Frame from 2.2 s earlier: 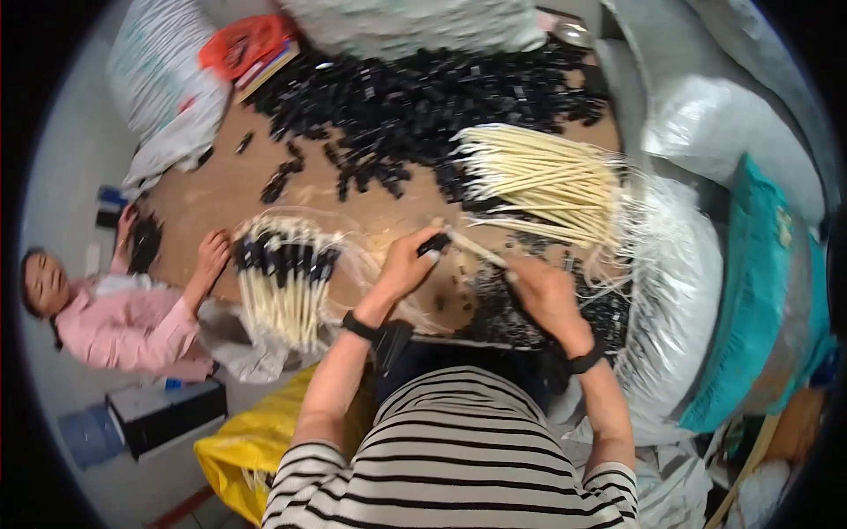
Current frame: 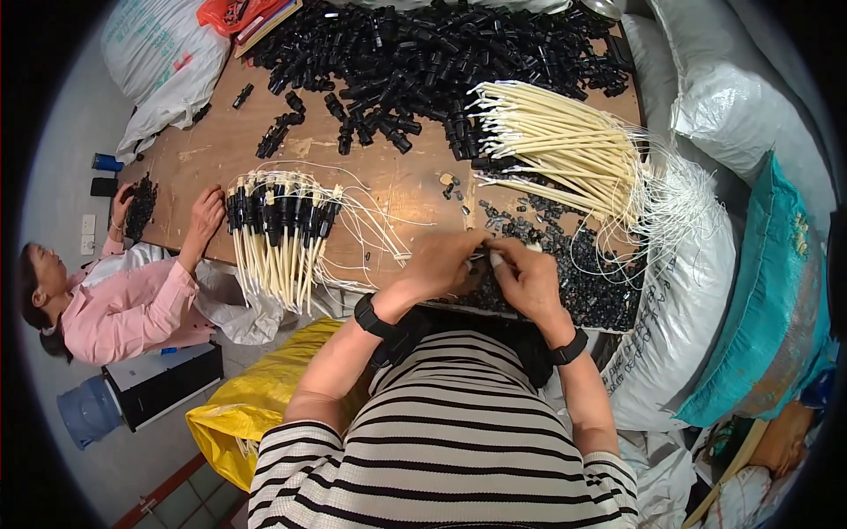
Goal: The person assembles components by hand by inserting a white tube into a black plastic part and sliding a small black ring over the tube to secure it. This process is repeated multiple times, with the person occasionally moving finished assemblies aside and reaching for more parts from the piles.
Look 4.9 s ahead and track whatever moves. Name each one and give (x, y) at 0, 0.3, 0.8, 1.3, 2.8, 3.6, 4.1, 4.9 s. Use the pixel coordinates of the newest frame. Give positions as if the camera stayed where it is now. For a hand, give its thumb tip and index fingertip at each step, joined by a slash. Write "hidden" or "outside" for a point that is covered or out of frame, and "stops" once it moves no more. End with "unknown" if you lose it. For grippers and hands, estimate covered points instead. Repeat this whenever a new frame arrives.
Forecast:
cream tube with string: (474, 254) (472, 253) (460, 264) hidden hidden hidden hidden hidden
black plastic connector: (396, 138) (396, 138) (396, 138) (396, 138) (396, 138) (406, 160) (429, 220) (459, 234)
cream tube with string: (535, 189) (535, 189) (535, 189) (535, 189) (535, 189) (528, 188) (470, 240) (470, 227)
left hand: (469, 266)/(490, 243) (460, 260)/(481, 240) (444, 204)/(448, 187) (483, 242)/(494, 234) (392, 233)/(392, 221) (399, 163)/(408, 149) (423, 222)/(444, 206) (462, 243)/(465, 235)
right hand: (490, 264)/(485, 250) (490, 262)/(487, 248) (501, 262)/(499, 254) (498, 243)/(499, 238) (511, 231)/(510, 229) (562, 209)/(566, 203) (513, 265)/(502, 247) (478, 268)/(483, 253)

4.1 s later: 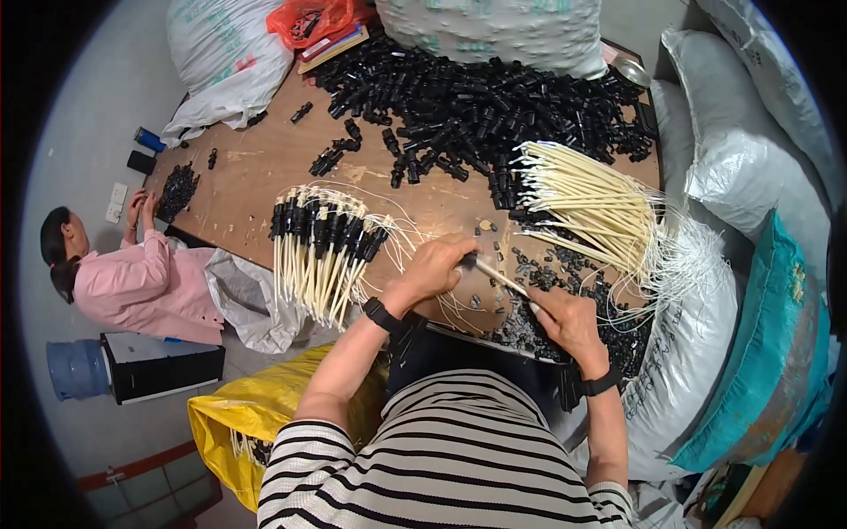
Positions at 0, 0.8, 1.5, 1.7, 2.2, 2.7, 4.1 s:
black plastic connector: (467, 259) (493, 275) (499, 294) (499, 299) (495, 305) (513, 309) (510, 287)
cream tube with string: (504, 280) (505, 270) (486, 293) (488, 297) (486, 304) (489, 311) (501, 282)
left hand: (461, 261)/(482, 249) (495, 284)/(497, 277) (479, 295)/(503, 282) (483, 303)/(510, 289) (487, 280)/(498, 267) (470, 232)/(470, 218) (507, 284)/(525, 266)
right hand: (537, 309)/(530, 291) (506, 308)/(513, 295) (516, 300)/(517, 290) (510, 306)/(506, 292) (513, 307)/(508, 296) (527, 302)/(523, 304) (526, 294)/(535, 291)

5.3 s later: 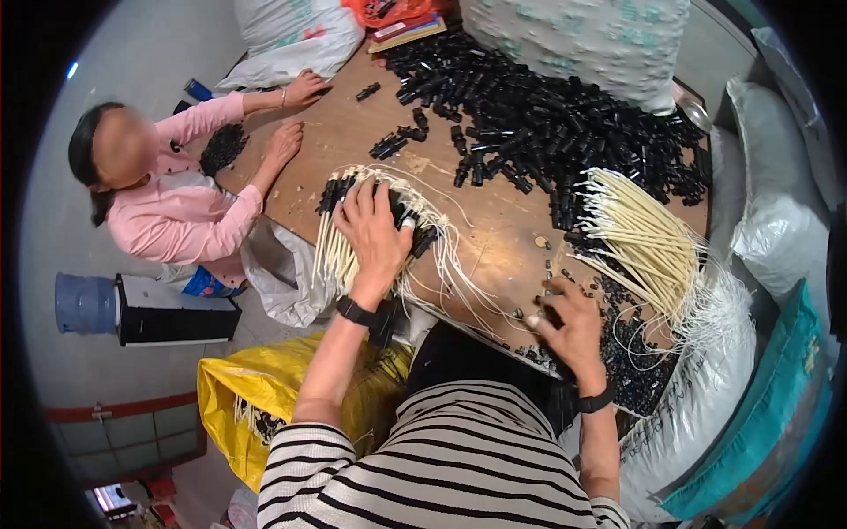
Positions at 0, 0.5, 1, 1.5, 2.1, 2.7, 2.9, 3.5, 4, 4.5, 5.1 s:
black plastic connector: (517, 179) (513, 191) (545, 288) (519, 275) (573, 319) (519, 265) (549, 294) (538, 288) (545, 308) (545, 318) (560, 328)
cream tube with string: (611, 272) (604, 279) (558, 301) (533, 272) (587, 316) (527, 257) (560, 290) (547, 284) (531, 307) (534, 317) (534, 324)
left hand: (406, 216)/(399, 192) (510, 194)/(520, 187) (533, 283)/(553, 277) (521, 285)/(528, 273) (559, 318)/(574, 303) (525, 279)/(528, 268) (545, 301)/(555, 286) (537, 302)/(541, 291) (523, 309)/(548, 298) (529, 308)/(550, 304) (523, 261)/(535, 252)
right hand: (545, 309)/(554, 296) (635, 297)/(636, 292) (565, 312)/(566, 297) (644, 328)/(639, 329) (591, 317)/(608, 295) (605, 321)/(615, 305) (615, 315)/(642, 296) (550, 326)/(560, 314) (561, 320)/(562, 311) (554, 326)/(555, 308) (571, 326)/(572, 322)

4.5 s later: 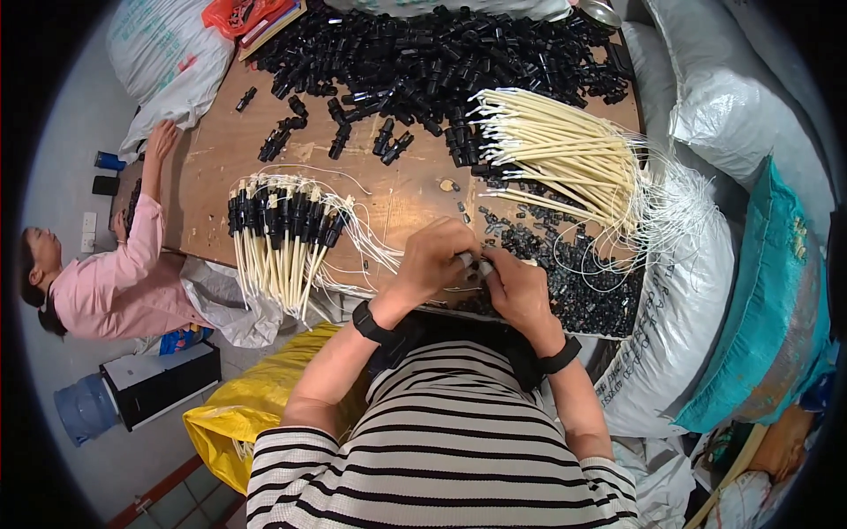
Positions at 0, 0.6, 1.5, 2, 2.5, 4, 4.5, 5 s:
black plastic connector: (474, 266) (496, 270) (492, 271) (488, 264) (484, 256) (254, 205) hidden hidden
cream tube with string: (463, 267) (469, 274) (467, 272) (442, 266) (473, 254) (253, 249) hidden hidden
black plastic connector: (397, 147) (397, 147) (397, 147) (397, 147) (397, 147) (397, 147) (402, 146) (423, 197)
cream tube with string: (540, 202) (540, 202) (540, 202) (540, 202) (540, 202) (540, 202) (537, 201) (486, 220)
left hand: (457, 260)/(475, 249) (442, 211)/(451, 199) (447, 220)/(451, 209) (498, 270)/(512, 259) (476, 256)/(482, 245) (259, 210)/(246, 197) (398, 163)/(410, 149) (420, 201)/(423, 186)
right hand: (490, 270)/(485, 251) (511, 265)/(512, 260) (501, 266)/(503, 255) (497, 251)/(493, 245) (495, 262)/(496, 261) (437, 269)/(437, 256) (566, 213)/(569, 207) (522, 252)/(515, 234)

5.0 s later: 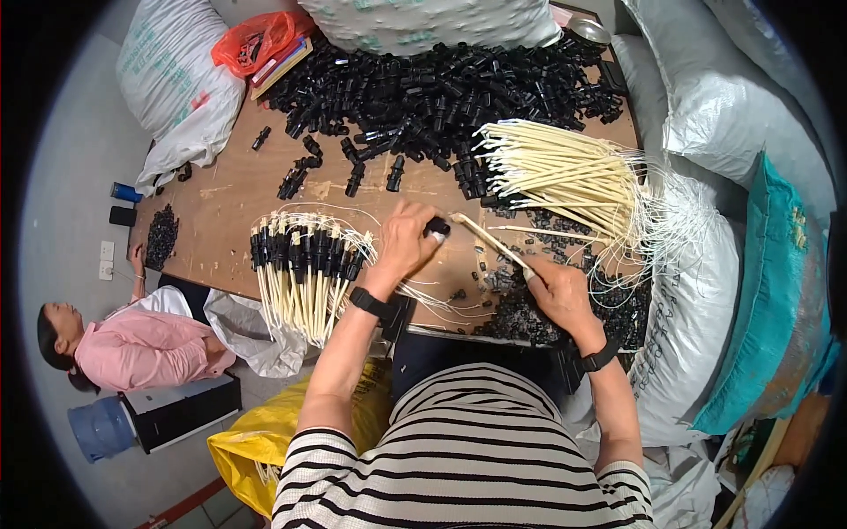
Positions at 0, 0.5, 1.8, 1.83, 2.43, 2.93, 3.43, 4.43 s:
black plastic connector: (437, 227) (453, 237) (470, 271) (471, 272) (498, 288) (500, 283) (475, 283) (505, 276)
cream tube with string: (496, 246) (496, 259) (482, 264) (483, 265) (464, 293) (458, 287) (459, 286) (480, 285)
left hand: (434, 231)/(437, 216) (444, 248)/(456, 228) (470, 284)/(477, 267) (469, 285)/(477, 267) (479, 287)/(489, 276) (480, 282)/(489, 269) (478, 286)/(485, 273) (499, 271)/(517, 243)
right hand: (533, 274)/(525, 257) (536, 286)/(528, 269) (495, 300)/(491, 289) (497, 298)/(493, 289) (503, 284)/(504, 279) (515, 277)/(512, 275) (502, 293)/(496, 280) (510, 274)/(505, 274)

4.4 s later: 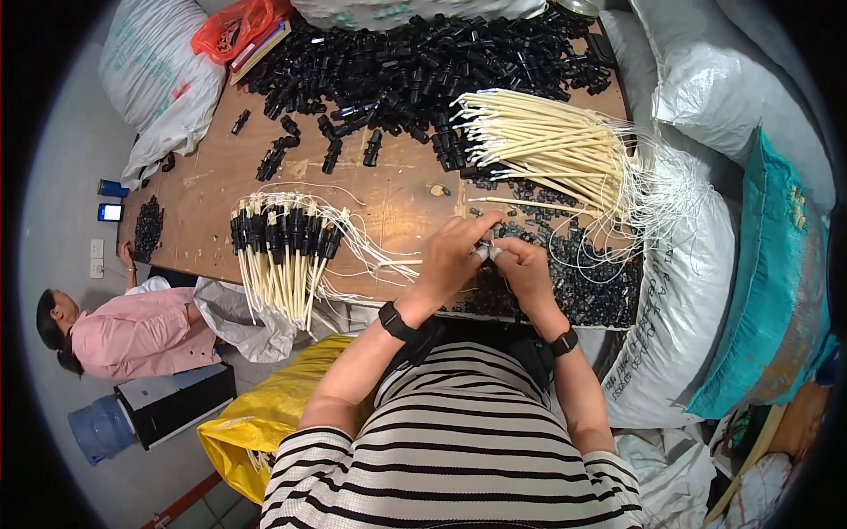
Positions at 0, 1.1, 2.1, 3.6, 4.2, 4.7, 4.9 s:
black plastic connector: (487, 251) (471, 259) (274, 229) hidden hidden hidden hidden
cream tube with string: (461, 261) (447, 264) (269, 266) hidden hidden hidden hidden
black plastic connector: (372, 148) (372, 148) (372, 148) (496, 247) (424, 237) (439, 237) (452, 242)
cream tube with string: (529, 204) (529, 204) (529, 204) (446, 256) (437, 226) (450, 228) (463, 233)
left hand: (481, 246)/(498, 216) (463, 264)/(469, 246) (298, 220)/(271, 189) (471, 260)/(480, 252) (435, 246)/(436, 235) (451, 243)/(456, 240) (469, 253)/(467, 246)
right hand: (493, 250)/(488, 249) (498, 274)/(481, 255) (449, 271)/(443, 253) (506, 247)/(503, 231) (610, 244)/(620, 228) (516, 274)/(518, 268) (480, 274)/(482, 256)

